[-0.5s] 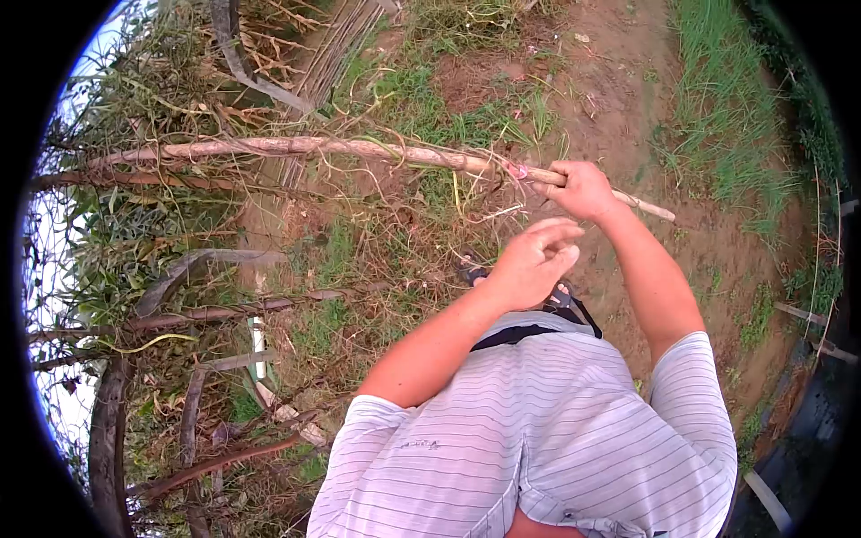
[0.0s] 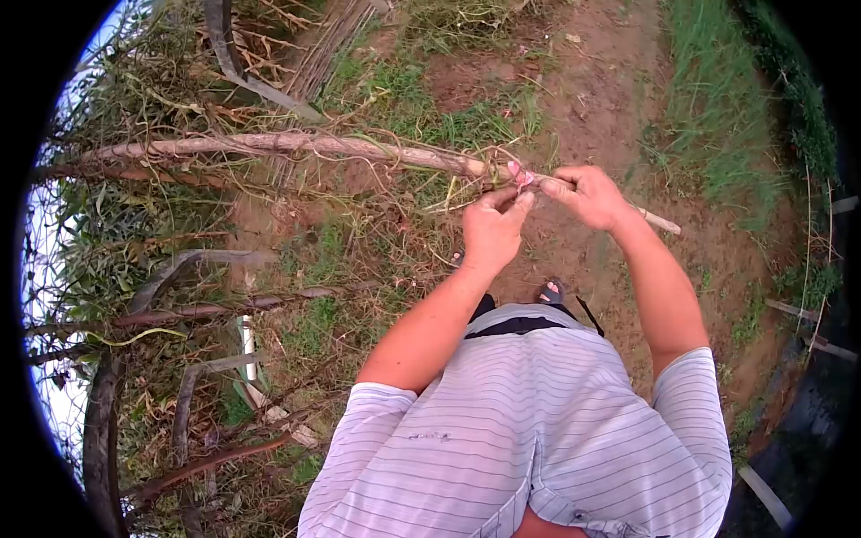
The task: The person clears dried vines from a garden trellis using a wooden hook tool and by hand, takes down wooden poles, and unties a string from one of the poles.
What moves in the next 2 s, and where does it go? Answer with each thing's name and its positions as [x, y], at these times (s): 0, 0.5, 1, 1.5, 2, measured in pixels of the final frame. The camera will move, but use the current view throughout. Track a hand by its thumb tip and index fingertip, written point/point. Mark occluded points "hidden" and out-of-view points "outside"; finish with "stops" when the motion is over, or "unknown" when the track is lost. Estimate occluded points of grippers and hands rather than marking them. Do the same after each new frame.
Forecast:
left hand: [528, 196]/[521, 190] [517, 200]/[516, 195] [514, 212]/[514, 215] [538, 238]/[534, 231] [518, 199]/[510, 202]

